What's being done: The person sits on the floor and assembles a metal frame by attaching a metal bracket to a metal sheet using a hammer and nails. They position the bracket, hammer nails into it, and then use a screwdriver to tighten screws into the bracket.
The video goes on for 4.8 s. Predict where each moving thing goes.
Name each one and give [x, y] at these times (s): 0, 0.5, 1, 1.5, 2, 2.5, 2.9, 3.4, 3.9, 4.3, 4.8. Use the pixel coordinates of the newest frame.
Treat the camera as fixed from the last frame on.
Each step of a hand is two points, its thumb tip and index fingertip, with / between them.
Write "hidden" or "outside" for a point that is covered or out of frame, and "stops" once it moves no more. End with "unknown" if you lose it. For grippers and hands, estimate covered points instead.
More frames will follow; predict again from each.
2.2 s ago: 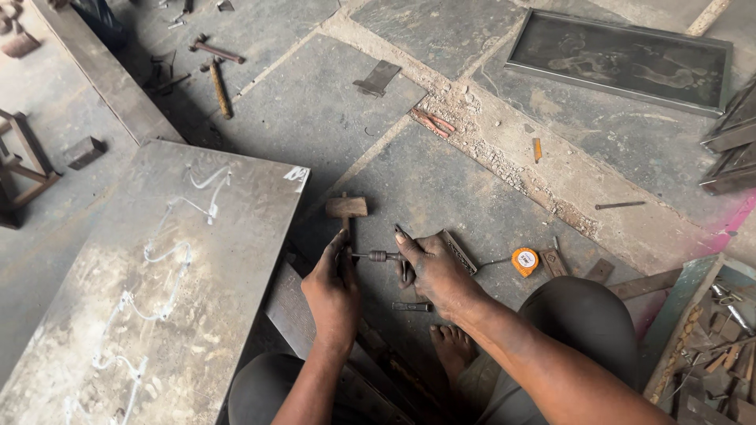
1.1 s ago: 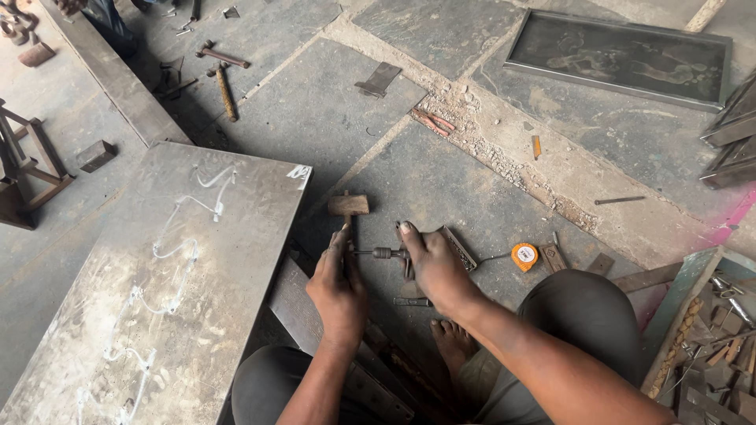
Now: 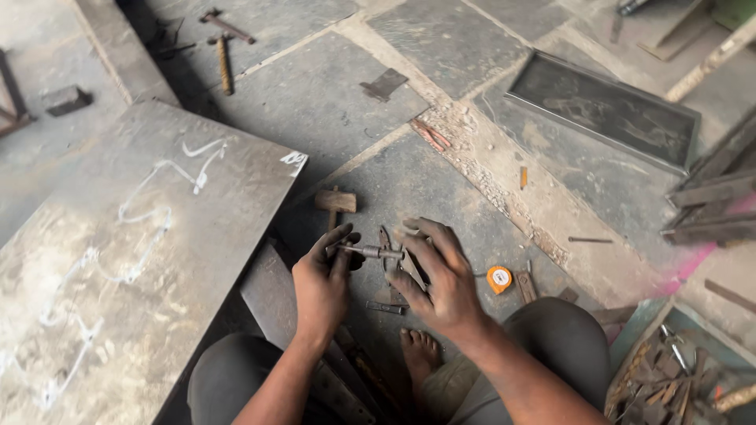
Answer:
T-handle tap wrench: [372, 251] [402, 258] [392, 254] [384, 255] [384, 252] [402, 256] [398, 260] [390, 255] [390, 258] [390, 257] [401, 254]
slotted silver metal plate: [337, 250] [364, 255] [359, 250] [353, 248] [351, 248] [367, 253] [364, 252] [357, 250] [358, 249] [362, 252] hidden
left hand: [349, 247]/[350, 225] [361, 249]/[362, 220] [365, 248]/[365, 221] [361, 247]/[362, 221] [360, 246]/[360, 219] [371, 249]/[370, 222] [370, 252]/[370, 224] [363, 249]/[360, 222] [366, 250]/[365, 222] [368, 252]/[366, 224] [367, 248]/[367, 217]
right hand: [392, 271]/[401, 233] [424, 243]/[408, 243] [408, 260]/[408, 242] [395, 291]/[406, 247] [410, 268]/[419, 235] [423, 251]/[416, 237] [415, 276]/[416, 243] [407, 273]/[415, 237] [406, 282]/[414, 247] [416, 275]/[427, 234] [428, 254]/[419, 237]

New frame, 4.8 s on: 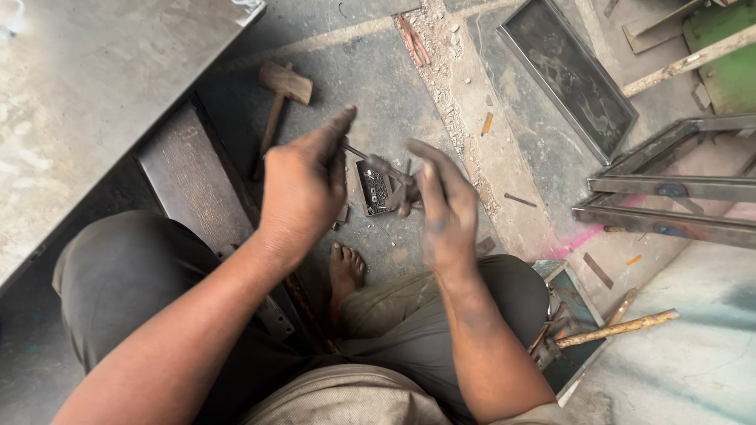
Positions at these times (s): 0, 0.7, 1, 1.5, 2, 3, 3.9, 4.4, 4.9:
T-handle tap wrench: [379, 165] [376, 170] [382, 185] [373, 195] [371, 211] [383, 216] [379, 217] [374, 215] [375, 221]
slotted silver metal plate: hidden hidden hidden [342, 180] [359, 205] [368, 216] [361, 212] stops
left hand: [342, 146]/[354, 106] [340, 155]/[355, 109] [354, 166]/[372, 120] [341, 194]/[347, 91] [350, 225]/[374, 129] [360, 234]/[389, 142] [355, 229]/[360, 179] [353, 228]/[364, 180] [352, 231]/[366, 183]
right hand: [415, 173]/[405, 150] [404, 193]/[404, 185] [417, 178]/[386, 207] [381, 229]/[375, 184] [362, 227]/[371, 204] [365, 233]/[372, 213] [364, 231]/[375, 209] [358, 229]/[374, 208] [360, 235]/[369, 217]

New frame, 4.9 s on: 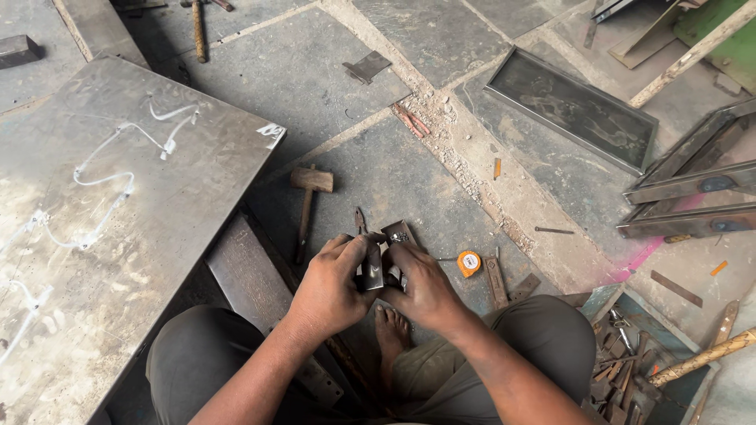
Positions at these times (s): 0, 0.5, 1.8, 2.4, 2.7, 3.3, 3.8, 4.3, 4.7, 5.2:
T-handle tap wrench: [392, 274] [395, 277] hidden [390, 285] [392, 261] hidden hidden [404, 306] [414, 307] [414, 307]
slotted silver metal plate: [371, 267] [371, 268] [366, 278] [367, 285] [373, 272] hidden hidden [321, 213] [300, 212] [279, 196]
left hand: [369, 285]/[370, 242] [372, 286]/[368, 239] [370, 303]/[359, 260] [359, 300]/[359, 261] [369, 287]/[362, 257] [376, 254]/[375, 236] [373, 259]/[376, 237] [336, 204]/[325, 215] [301, 206]/[298, 192] [279, 193]/[281, 182]
right hand: [382, 289]/[386, 271] [377, 295]/[385, 274] [385, 311]/[376, 290] [379, 306]/[377, 287] [387, 295]/[377, 281] [397, 279]/[396, 261] [387, 272]/[388, 251] [402, 309]/[406, 298] [426, 281]/[428, 278] [417, 261]/[418, 268]

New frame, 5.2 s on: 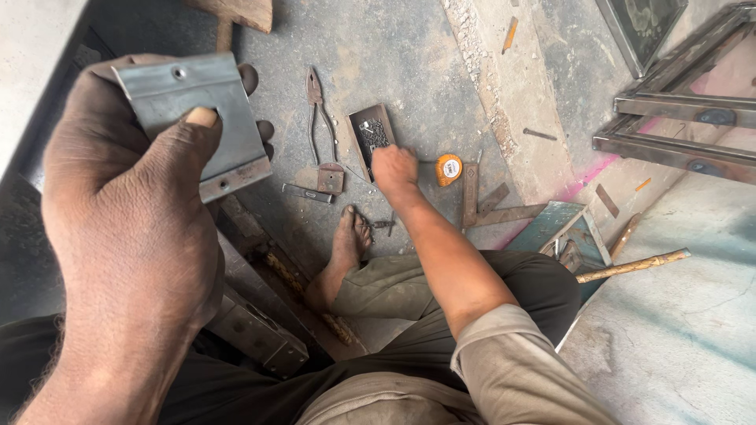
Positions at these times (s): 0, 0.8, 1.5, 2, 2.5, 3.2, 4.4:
slotted silver metal plate: [197, 124] [164, 109] [110, 75] [147, 84] [171, 93] [267, 111] [407, 237]
rusty metal bracket: [331, 179] [331, 179] [331, 179] [331, 179] [331, 179] [332, 180] [481, 323]
small metal box of screws: [373, 138] [383, 146] stops
small silver screws: hidden hidden hidden [393, 131] [407, 156] hidden hidden
left hand: [196, 116]/[196, 80] [172, 106]/[148, 68] [114, 84]/[73, 15] [138, 80]/[140, 54] [163, 83]/[165, 56] [248, 109]/[247, 80] [400, 264]/[415, 225]
right hand: [383, 155]/[381, 161] [384, 167]/[382, 157] [392, 132]/[386, 125] [384, 127]/[384, 121] [411, 140]/[405, 141] [337, 191]/[340, 167] [422, 278]/[480, 230]

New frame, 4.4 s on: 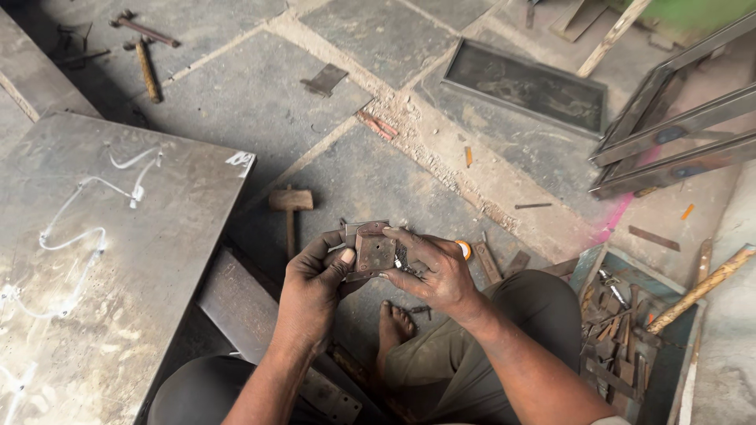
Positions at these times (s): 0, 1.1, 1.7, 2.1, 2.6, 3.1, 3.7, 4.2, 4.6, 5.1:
slotted silver metal plate: [356, 242] [435, 244] [455, 243] [457, 248] [423, 219] [456, 245] [464, 257] [452, 240] [456, 257] [450, 299]
rusty metal bracket: [374, 249] hidden hidden hidden [431, 215] hidden hidden [414, 227] [496, 244] [488, 286]
left hand: [349, 250]/[360, 237] [437, 282]/[405, 200] [447, 282]/[420, 201] [444, 297]/[427, 204] [427, 256]/[380, 186] [453, 284]/[412, 209] [463, 302]/[426, 227] [436, 269]/[438, 248] [441, 277]/[460, 271] [441, 312]/[449, 302]
right hand: [386, 275]/[390, 226] [477, 228]/[434, 229] [491, 235]/[446, 237] [509, 244]/[455, 238] [462, 260]/[465, 223] [452, 270]/[469, 246] [467, 264]/[480, 245] [452, 267]/[464, 230] [468, 292]/[483, 244] [460, 332]/[464, 283]

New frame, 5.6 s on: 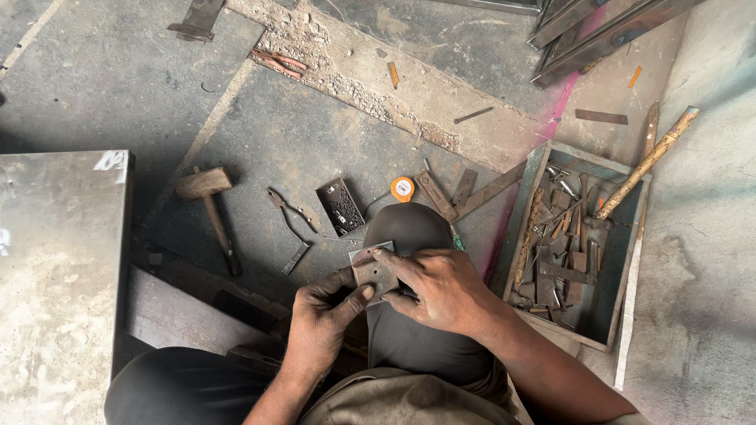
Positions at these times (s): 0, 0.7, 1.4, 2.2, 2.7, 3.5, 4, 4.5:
slotted silver metal plate: [371, 267] [375, 270] [372, 287] [337, 285] [381, 295] [402, 299] stops
rusty metal bracket: [376, 273] [374, 274] [367, 287] [333, 287] [383, 297] [408, 305] [414, 304] [416, 300]
small silver screws: hidden [462, 244] hidden hidden [469, 254] [417, 280] [415, 275] [420, 271]
left hand: [371, 289]/[375, 275] [367, 291]/[372, 280] [358, 306]/[339, 274] [332, 293]/[326, 264] [371, 323]/[360, 293] [403, 322]/[387, 291] [411, 321]/[395, 286] [415, 319]/[393, 288]
right hand: [390, 299]/[377, 247] [453, 251]/[444, 238] [437, 253]/[426, 249] [445, 249]/[437, 250] [471, 268]/[467, 257] [419, 282]/[418, 272] [419, 280]/[420, 268] [421, 278]/[426, 270]

